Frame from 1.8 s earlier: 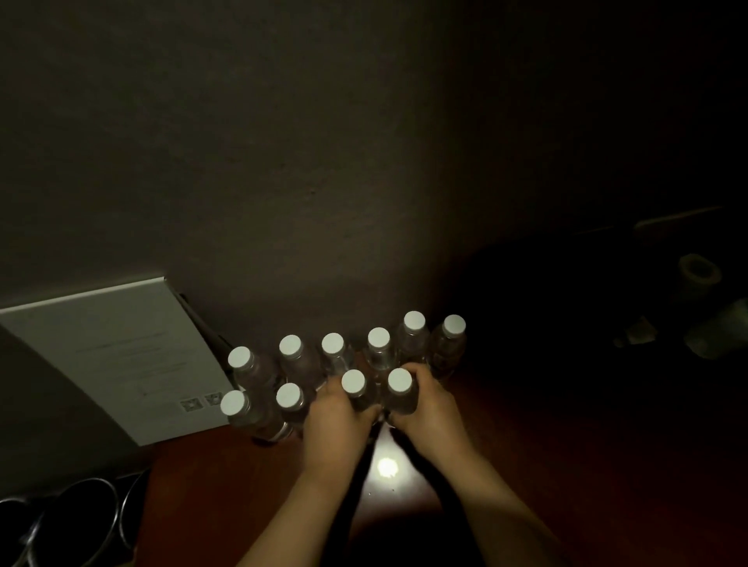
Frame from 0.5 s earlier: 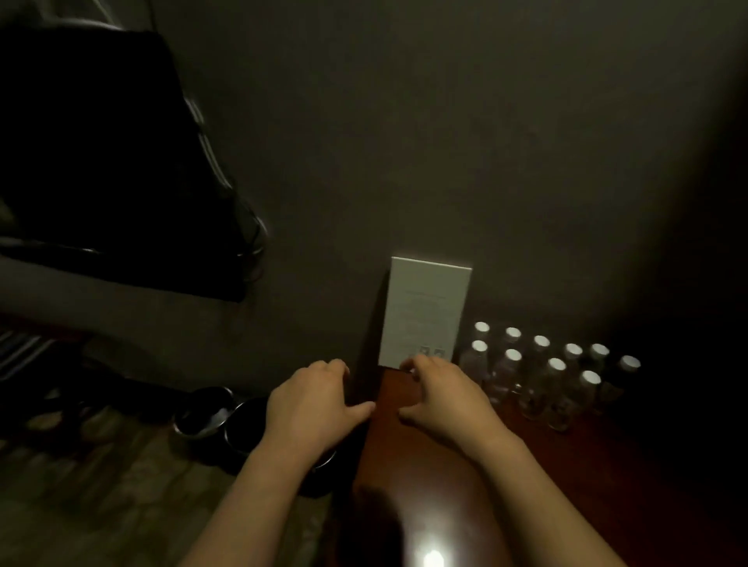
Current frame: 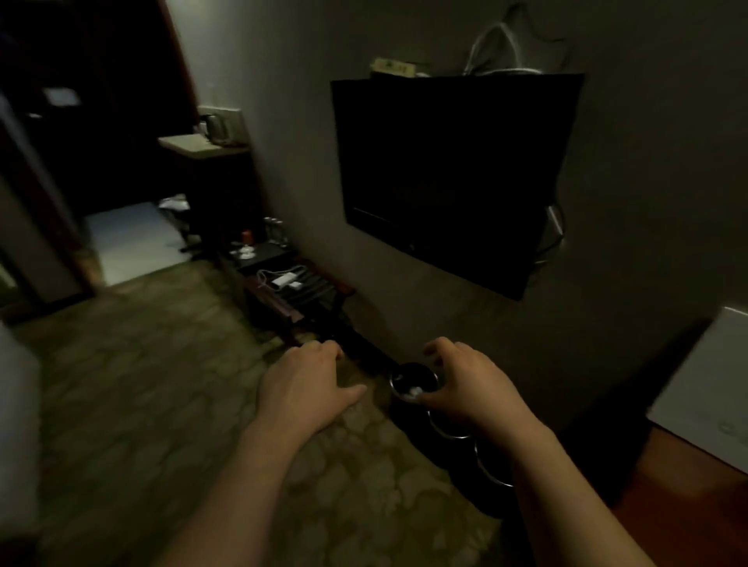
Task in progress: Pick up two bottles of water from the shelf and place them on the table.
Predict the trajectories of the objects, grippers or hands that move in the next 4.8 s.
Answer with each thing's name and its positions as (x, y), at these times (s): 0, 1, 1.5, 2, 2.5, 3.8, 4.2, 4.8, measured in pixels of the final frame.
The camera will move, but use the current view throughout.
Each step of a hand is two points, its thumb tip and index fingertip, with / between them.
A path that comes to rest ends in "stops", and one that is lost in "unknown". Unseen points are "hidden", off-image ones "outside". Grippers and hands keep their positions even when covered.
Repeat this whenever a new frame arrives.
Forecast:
left hand: (370, 382)/(342, 351) (225, 240)/(206, 230) (196, 215)/(182, 210) (166, 179)/(157, 173) (186, 170)/(180, 165) (245, 174)/(249, 173) (260, 209)/(266, 204) (277, 230)/(278, 227)
right hand: (410, 394)/(417, 347) (253, 243)/(255, 222) (221, 223)/(224, 207) (190, 192)/(195, 179) (205, 177)/(212, 168) (255, 178)/(267, 174) (271, 210)/(282, 208) (283, 234)/(294, 233)

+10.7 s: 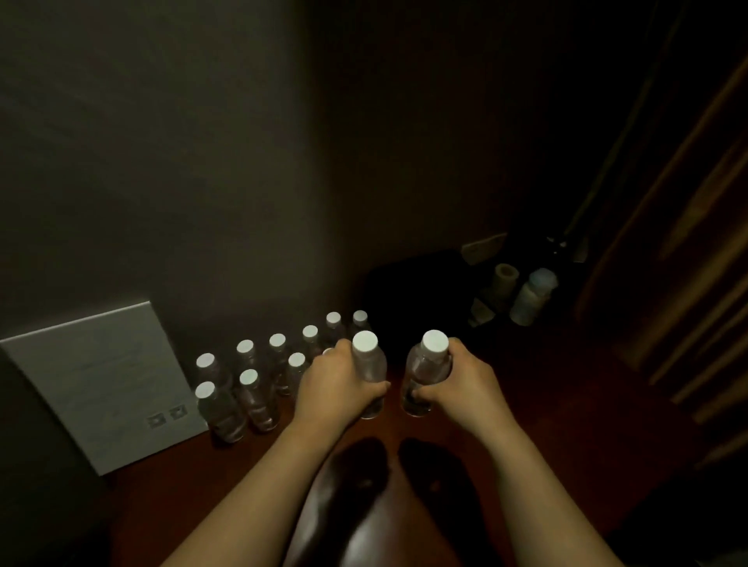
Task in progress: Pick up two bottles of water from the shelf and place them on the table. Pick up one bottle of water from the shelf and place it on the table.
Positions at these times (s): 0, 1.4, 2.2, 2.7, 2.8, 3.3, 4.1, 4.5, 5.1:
clear water bottle with white cap: (369, 372) (374, 350) (325, 425) hidden hidden hidden hidden hidden hidden
clear water bottle with white cap: (425, 373) (401, 350) (360, 423) hidden hidden hidden hidden hidden hidden
left hand: (390, 380)/(357, 358) (385, 361)/(362, 349) (142, 560)/(91, 519) unknown
right hand: (414, 397)/(429, 356) (392, 372)/(398, 339) (176, 536)/(161, 463) unknown

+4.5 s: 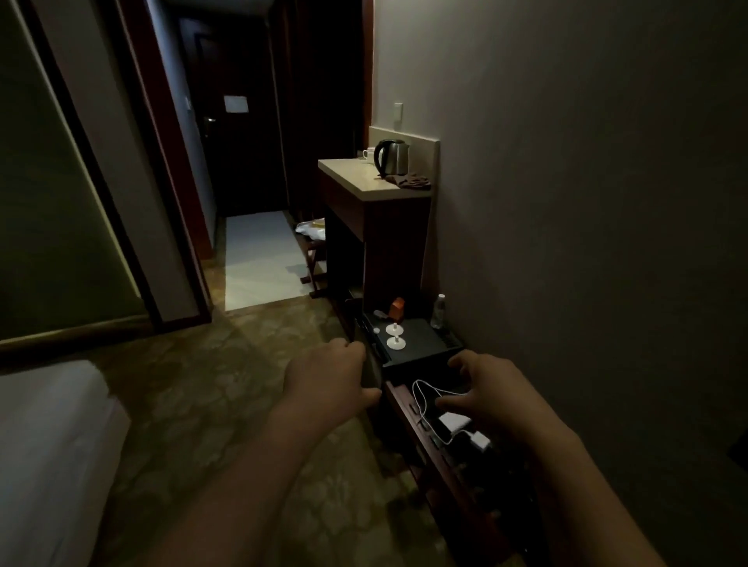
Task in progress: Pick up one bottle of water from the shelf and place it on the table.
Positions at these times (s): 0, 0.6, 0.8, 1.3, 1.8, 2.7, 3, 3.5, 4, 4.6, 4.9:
clear water bottle with white cap: (438, 312) (438, 312) (438, 312) (438, 312) (438, 312) (438, 308) (443, 293) (476, 257) (500, 318) outside hidden
left hand: (384, 387)/(362, 357) (398, 272)/(389, 258) (414, 249)/(407, 237) (424, 258)/(421, 252) (429, 274)/(430, 270) (438, 310)/(438, 305) (443, 295)/(443, 289) (473, 258)/(488, 254) (488, 319)/(525, 316) outside unknown
right hand: (435, 402)/(445, 361) (424, 282)/(436, 269) (433, 259)/(444, 250) (444, 262)/(457, 257) (436, 276)/(452, 275) (441, 301)/(457, 303) (448, 284)/(465, 286) (475, 269)/(499, 272) (489, 363)/(541, 385) outside unknown

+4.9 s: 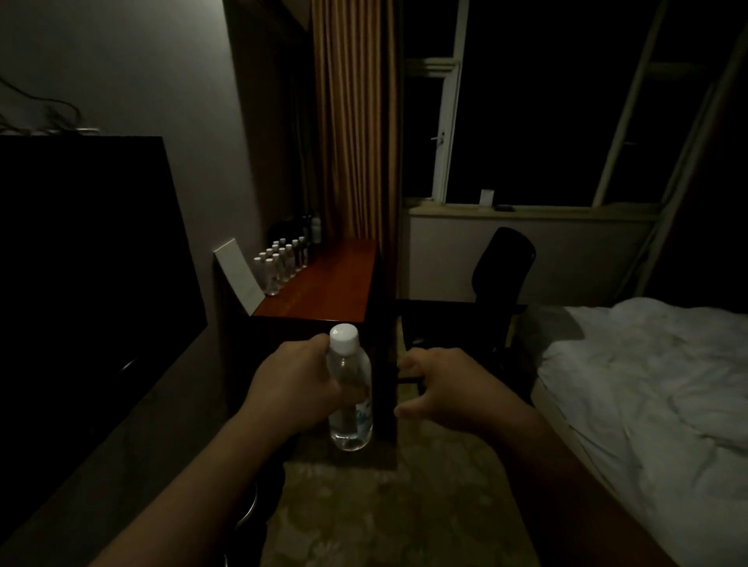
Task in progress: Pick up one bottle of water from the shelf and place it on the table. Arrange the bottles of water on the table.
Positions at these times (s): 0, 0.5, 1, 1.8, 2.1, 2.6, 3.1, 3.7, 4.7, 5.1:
clear water bottle with white cap: (348, 389) (356, 297) (370, 252) (328, 237) (315, 241) (302, 256) (300, 274) stops
left hand: (366, 389)/(348, 363) (365, 295)/(352, 286) (378, 250)/(365, 242) (334, 235)/(322, 233) (321, 239)/(308, 239) (308, 253)/(297, 255) (306, 269)/(293, 271) (282, 268)/(271, 268) (250, 263)/(247, 266) (248, 264)/(245, 266)
right hand: (393, 410)/(394, 361) (391, 310)/(394, 289) (396, 250)/(393, 237) (345, 230)/(340, 220) (328, 235)/(322, 227) (310, 239)/(301, 237) (304, 248)/(293, 247) (286, 244)/(276, 242) (259, 257)/(257, 258) (255, 262)/(251, 261)

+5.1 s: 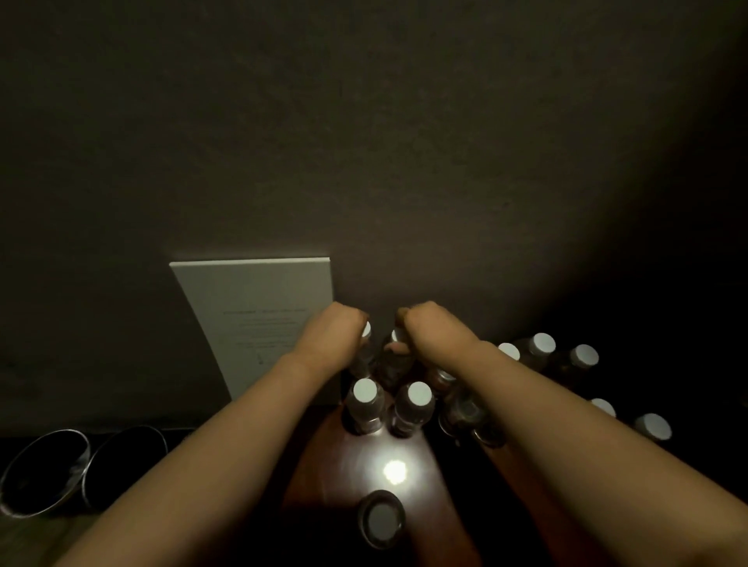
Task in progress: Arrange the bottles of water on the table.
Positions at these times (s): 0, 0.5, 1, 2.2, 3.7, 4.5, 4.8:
clear water bottle with white cap: (441, 378) (441, 378) (441, 378) (441, 378) (453, 367) (434, 353) (433, 350)
left hand: (364, 333)/(362, 327) (363, 336)/(362, 335) (362, 338)/(364, 328) (364, 343)/(353, 340) (414, 341)/(407, 327) (415, 343)/(408, 317) (414, 344)/(406, 317)
right hand: (390, 346)/(402, 328) (402, 338)/(397, 331) (398, 336)/(398, 326) (408, 341)/(391, 330) (457, 353)/(458, 349) (437, 340)/(443, 329) (443, 339)/(438, 328)

